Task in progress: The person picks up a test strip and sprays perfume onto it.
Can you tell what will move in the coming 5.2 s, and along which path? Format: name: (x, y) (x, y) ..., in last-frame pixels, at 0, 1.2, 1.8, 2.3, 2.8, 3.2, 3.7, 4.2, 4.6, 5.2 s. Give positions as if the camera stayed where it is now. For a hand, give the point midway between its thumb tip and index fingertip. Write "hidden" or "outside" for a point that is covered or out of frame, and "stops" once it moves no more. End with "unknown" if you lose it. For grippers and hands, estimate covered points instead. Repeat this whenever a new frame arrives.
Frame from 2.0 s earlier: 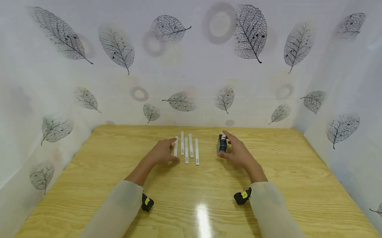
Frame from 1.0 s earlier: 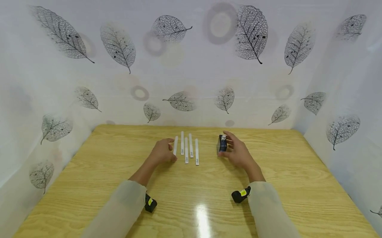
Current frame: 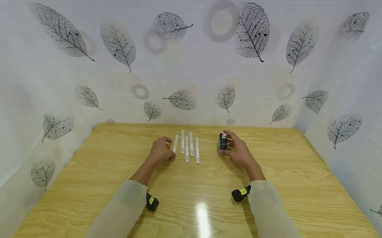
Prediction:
dark blue perfume bottle: (223, 143) (223, 141) (224, 136) (225, 132) (223, 128) (223, 126) (224, 125) (224, 126) (223, 129) (220, 132)
white paper test strip: (175, 146) (174, 145) (175, 146) (176, 145) (171, 139) (174, 137) (179, 136) (186, 136) (190, 136) (193, 134)
left hand: (173, 150) (170, 153) (171, 154) (172, 154) (168, 148) (171, 144) (177, 143) (184, 143) (187, 143) (190, 143)
right hand: (221, 141) (221, 140) (223, 135) (222, 131) (219, 126) (218, 122) (220, 120) (221, 122) (216, 123) (214, 126)

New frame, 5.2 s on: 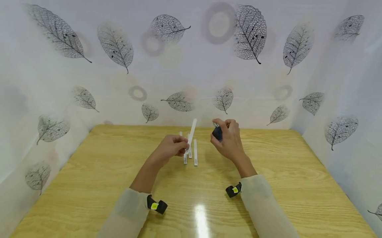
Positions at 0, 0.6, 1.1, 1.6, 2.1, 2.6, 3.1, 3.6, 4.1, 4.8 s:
white paper test strip: (191, 136) (195, 140) (199, 140) (200, 141) (200, 141) (200, 141) (200, 141) (200, 142) (200, 142) (195, 140)
left hand: (188, 145) (192, 148) (195, 150) (195, 151) (196, 152) (195, 152) (196, 152) (196, 152) (196, 152) (191, 150)

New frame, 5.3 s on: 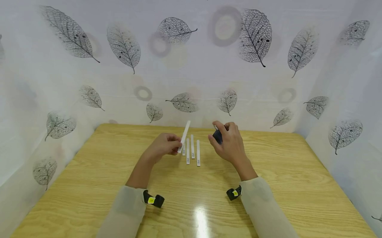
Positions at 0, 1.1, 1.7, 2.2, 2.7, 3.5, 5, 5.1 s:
white paper test strip: (184, 137) (173, 147) (172, 148) (172, 148) (175, 138) stops
left hand: (182, 145) (171, 153) (170, 154) (171, 151) (181, 151) stops

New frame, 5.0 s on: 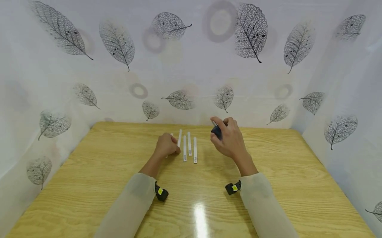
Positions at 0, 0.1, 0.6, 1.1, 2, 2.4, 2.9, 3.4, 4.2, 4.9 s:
white paper test strip: (179, 141) (180, 140) (180, 139) (183, 138) (192, 139) (196, 139) stops
left hand: (178, 149) (178, 149) (175, 147) (178, 146) (186, 149) (190, 150) stops

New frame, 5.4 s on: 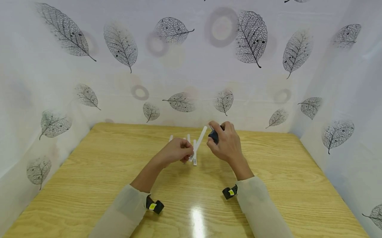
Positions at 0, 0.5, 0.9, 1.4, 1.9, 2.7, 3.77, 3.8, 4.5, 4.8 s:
white paper test strip: (199, 142) (196, 143) (191, 143) (183, 142) (179, 141) stops
left hand: (193, 152) (190, 152) (186, 150) (179, 150) (175, 150) (173, 150) (176, 154) (177, 155) (185, 159) (185, 161)

